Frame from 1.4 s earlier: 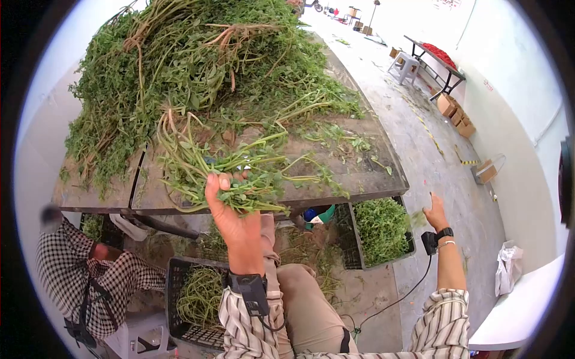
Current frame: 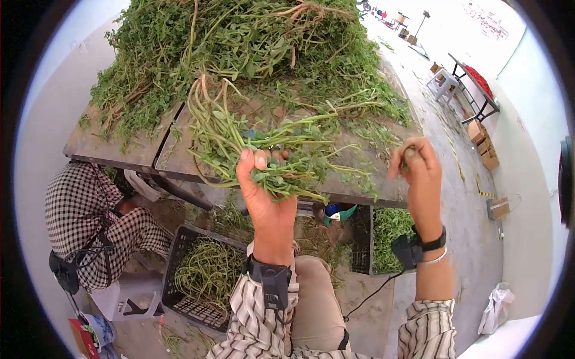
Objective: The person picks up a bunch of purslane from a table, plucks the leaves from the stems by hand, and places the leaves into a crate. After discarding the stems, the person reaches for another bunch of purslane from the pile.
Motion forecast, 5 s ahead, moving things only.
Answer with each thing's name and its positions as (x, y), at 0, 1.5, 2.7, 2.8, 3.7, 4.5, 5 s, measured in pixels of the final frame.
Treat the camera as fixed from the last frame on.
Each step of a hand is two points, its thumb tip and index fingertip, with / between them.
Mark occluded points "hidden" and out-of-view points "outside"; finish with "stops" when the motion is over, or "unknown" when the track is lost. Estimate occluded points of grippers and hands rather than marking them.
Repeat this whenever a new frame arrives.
bunch of purslane stems: (256, 154) (249, 154) (250, 154) (249, 154) (241, 155) (235, 155) (239, 148)
handful of plucked purslane leaves: hidden hidden hidden hidden (380, 150) (341, 136) (383, 175)
left hand: (244, 150)/(253, 165) (231, 152)/(247, 172) (225, 154)/(240, 174) (223, 153)/(239, 173) (203, 159)/(222, 178) (195, 154)/(209, 174) (204, 152)/(212, 164)
right hand: (411, 151)/(404, 147) (363, 181)/(363, 170) (356, 157)/(351, 142) (356, 156)/(351, 144) (383, 129)/(375, 130) (329, 141)/(331, 132) (385, 157)/(382, 157)

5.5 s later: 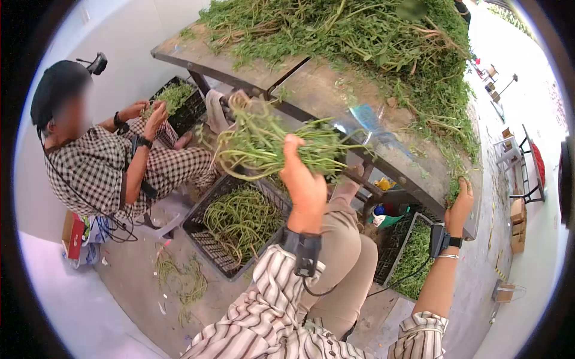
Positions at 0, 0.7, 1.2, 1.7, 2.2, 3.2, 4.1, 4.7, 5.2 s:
bunch of purslane stems: (274, 148) (241, 216) stops
handful of plucked purslane leaves: (453, 191) (450, 189) (449, 188) (446, 185) (442, 176) (469, 259) hidden hidden hidden
small purslane sprig: hidden hidden hidden hidden hidden hidden hidden (426, 116) (474, 125)
left hand: (289, 139)/(298, 146) (252, 186)/(248, 182) (442, 155)/(439, 137) (447, 172)/(442, 161) (446, 159)/(446, 160) (451, 231)/(449, 228) (407, 130)/(406, 117) (395, 123)/(393, 112) (409, 132)/(409, 122)
right hand: (461, 179)/(460, 177) (453, 184)/(456, 179) (456, 178)/(453, 178) (445, 183)/(444, 177) (442, 173)/(436, 172) (482, 248)/(476, 249) (451, 166)/(447, 161) (429, 116)/(427, 114) (477, 123)/(472, 119)

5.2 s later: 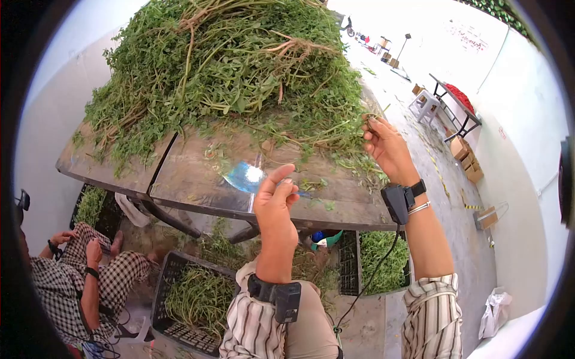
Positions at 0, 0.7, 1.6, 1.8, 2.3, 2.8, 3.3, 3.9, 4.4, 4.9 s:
small purslane sprig: (370, 123) (343, 151) (329, 190) (375, 199) hidden hidden hidden hidden hidden hidden
loose purslane leaf scraps: (359, 167) (359, 167) (359, 167) (359, 167) (359, 167) (359, 167) (359, 167) (359, 167) (377, 183) (363, 259)
left hand: (289, 181)/(286, 167) (314, 182)/(304, 162) (316, 178)/(328, 180) (332, 189)/(342, 196) (367, 231)/(368, 214) (297, 181)/(302, 170) (288, 180)/(293, 171) (300, 182)/(304, 174) (295, 185)/(300, 175) (287, 187)/(292, 178)
right hand: (372, 120)/(365, 118) (354, 148)/(344, 142) (336, 186)/(329, 183) (380, 184)/(371, 183) (437, 225)/(437, 217) (315, 186)/(305, 177) (331, 195)/(327, 192) (370, 156)/(364, 150) (359, 200)/(355, 178) (375, 268)/(372, 248)

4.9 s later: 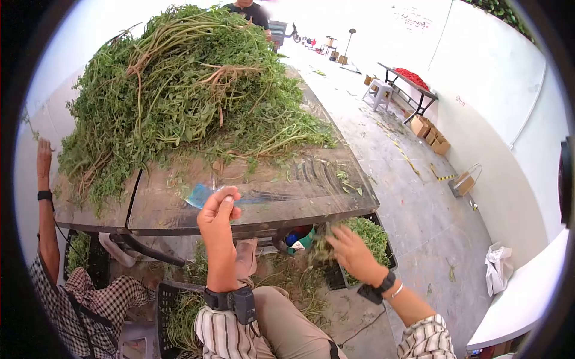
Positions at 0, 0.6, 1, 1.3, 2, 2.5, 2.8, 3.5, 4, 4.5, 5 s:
small cluster of purslane stalks: (287, 138) (287, 138) (287, 138) (287, 138) (287, 138) (271, 151) (267, 162) (257, 157) stops
long leafy purslane stem: hidden hidden hidden hidden hidden hidden hidden (271, 128) (281, 124) (291, 100) (299, 54)
left hand: (230, 197)/(233, 188) (235, 196)/(238, 186) (230, 196)/(231, 184) (236, 197)/(239, 189) (247, 197)/(250, 190) (246, 196)/(251, 189) (249, 197)/(253, 190) (252, 194)/(245, 178) (254, 192)/(245, 173) (261, 191)/(250, 173) (254, 185)/(236, 169)
right hand: (339, 255)/(329, 237) (360, 199)/(361, 195) (332, 176)/(336, 164) (341, 221)/(342, 198) (347, 182)/(343, 169) (280, 144)/(273, 135) (289, 154)/(286, 147) (286, 135)/(279, 132) (291, 127)/(294, 126) (301, 92)/(302, 88) (324, 49)/(322, 49)

